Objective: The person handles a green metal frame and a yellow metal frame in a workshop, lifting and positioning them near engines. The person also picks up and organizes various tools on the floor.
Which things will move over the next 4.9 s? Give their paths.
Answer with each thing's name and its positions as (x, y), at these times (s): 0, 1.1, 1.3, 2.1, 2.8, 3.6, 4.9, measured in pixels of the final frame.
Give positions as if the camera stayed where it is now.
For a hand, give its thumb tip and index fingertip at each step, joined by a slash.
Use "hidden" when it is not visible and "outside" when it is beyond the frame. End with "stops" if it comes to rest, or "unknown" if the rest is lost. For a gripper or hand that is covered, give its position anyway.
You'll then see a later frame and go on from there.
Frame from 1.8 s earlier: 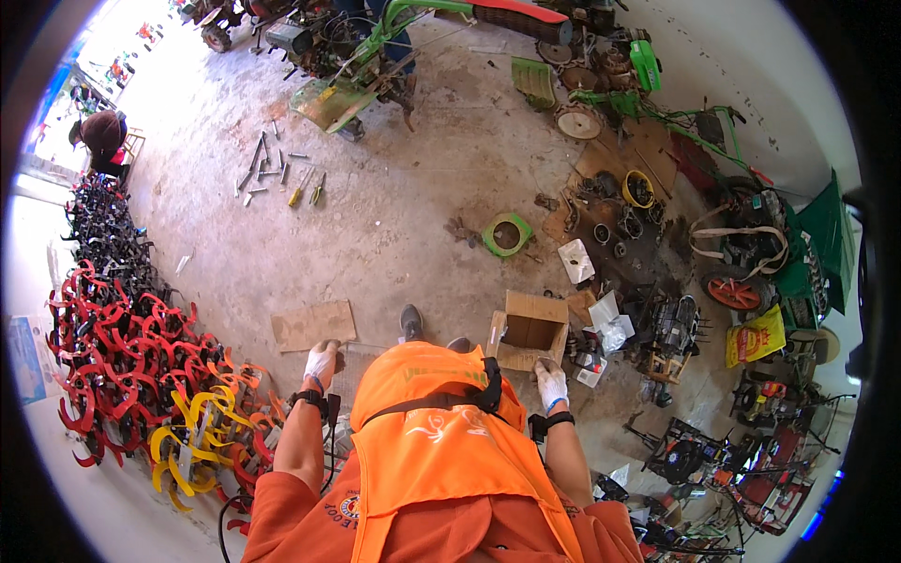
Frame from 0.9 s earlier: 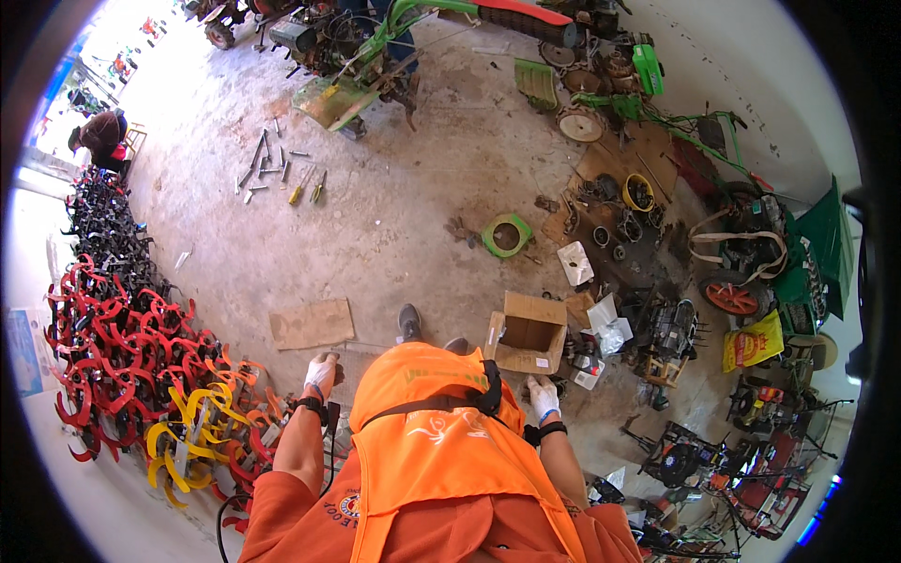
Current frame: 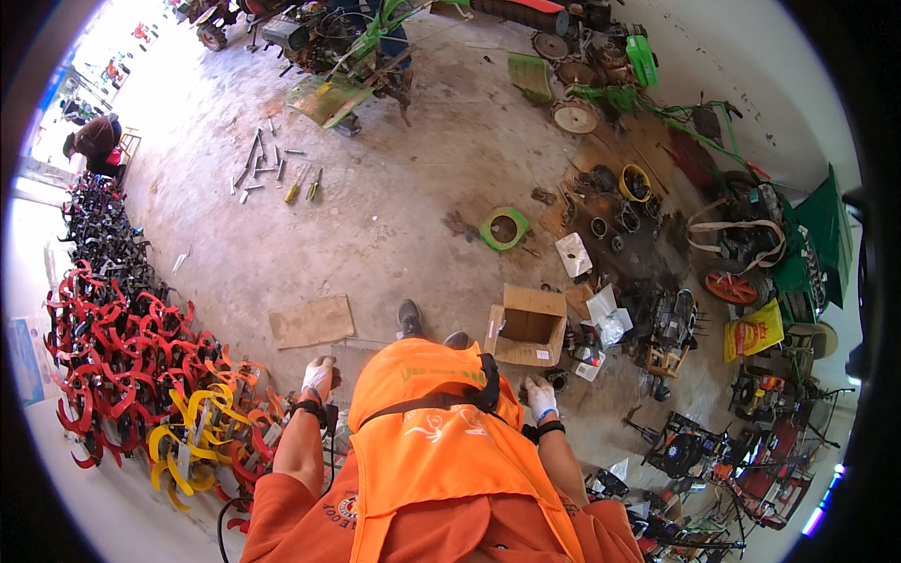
left hand: (330, 357)/(335, 359) (338, 361)/(341, 361) (335, 361)/(340, 363) (336, 382)/(341, 386) (306, 390)/(312, 392) (231, 255)/(235, 260) (269, 185)/(271, 187)
right hand: (528, 378)/(524, 378) (521, 381)/(517, 381) (523, 378)/(521, 382) (521, 381)/(520, 389) (506, 348)/(512, 350) (293, 234)/(303, 236) (271, 212)/(275, 206)

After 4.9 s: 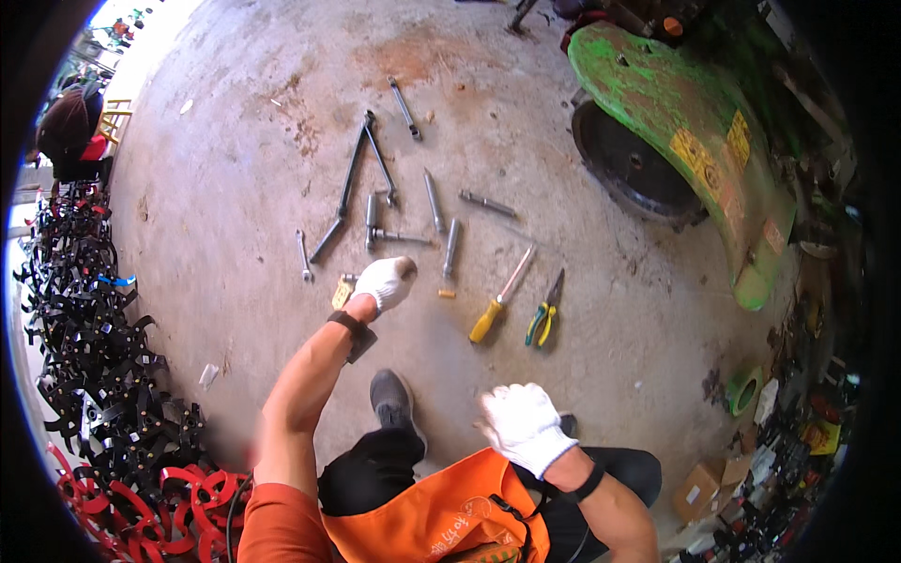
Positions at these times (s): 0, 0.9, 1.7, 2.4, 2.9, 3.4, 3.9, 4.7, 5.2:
long steel ring wrench: (405, 108) (399, 118) (683, 324) (729, 264) (719, 276) (732, 294) (567, 309) (398, 305) (397, 309)
left hand: (413, 273)/(412, 272) (411, 149)/(404, 142) (589, 327)/(619, 293) (687, 268)/(671, 294) (680, 289)/(664, 301) (703, 336)/(693, 338) (522, 322)/(513, 336) (378, 322)/(382, 324) (340, 283)/(327, 251)
right hand: (479, 424)/(491, 412) (514, 419)/(531, 415) (552, 317)/(557, 288) (597, 332)/(598, 317) (592, 340)/(588, 320) (624, 304)/(600, 303) (572, 335)/(583, 319) (502, 338)/(510, 320) (453, 337)/(467, 299)

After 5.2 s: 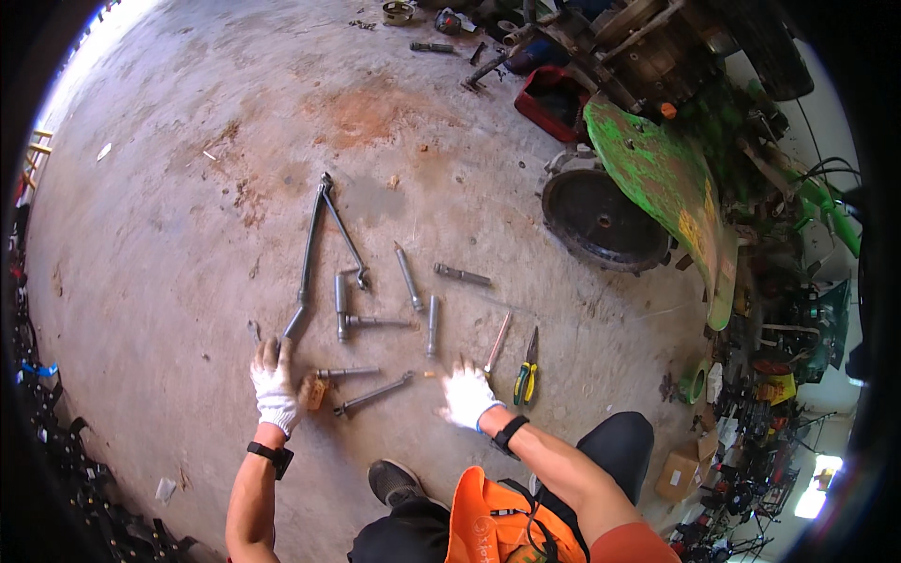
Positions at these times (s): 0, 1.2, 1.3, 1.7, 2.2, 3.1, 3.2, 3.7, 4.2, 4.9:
left hand: (306, 377)/(286, 342) (336, 392)/(330, 381) (342, 397)/(337, 388) (351, 409)/(348, 406) (340, 383)/(331, 380) (369, 194)/(369, 193) (368, 176)/(369, 171) (380, 431)/(377, 422) (279, 378)/(272, 374) (271, 371)/(258, 367)
right hand: (439, 412)/(444, 371) (484, 456)/(482, 436) (487, 460)/(488, 442) (513, 452)/(512, 447) (501, 454)/(501, 437) (517, 452)/(520, 434) (518, 452)/(522, 434) (495, 450)/(496, 433) (499, 452)/(497, 435) (482, 454)/(484, 434)

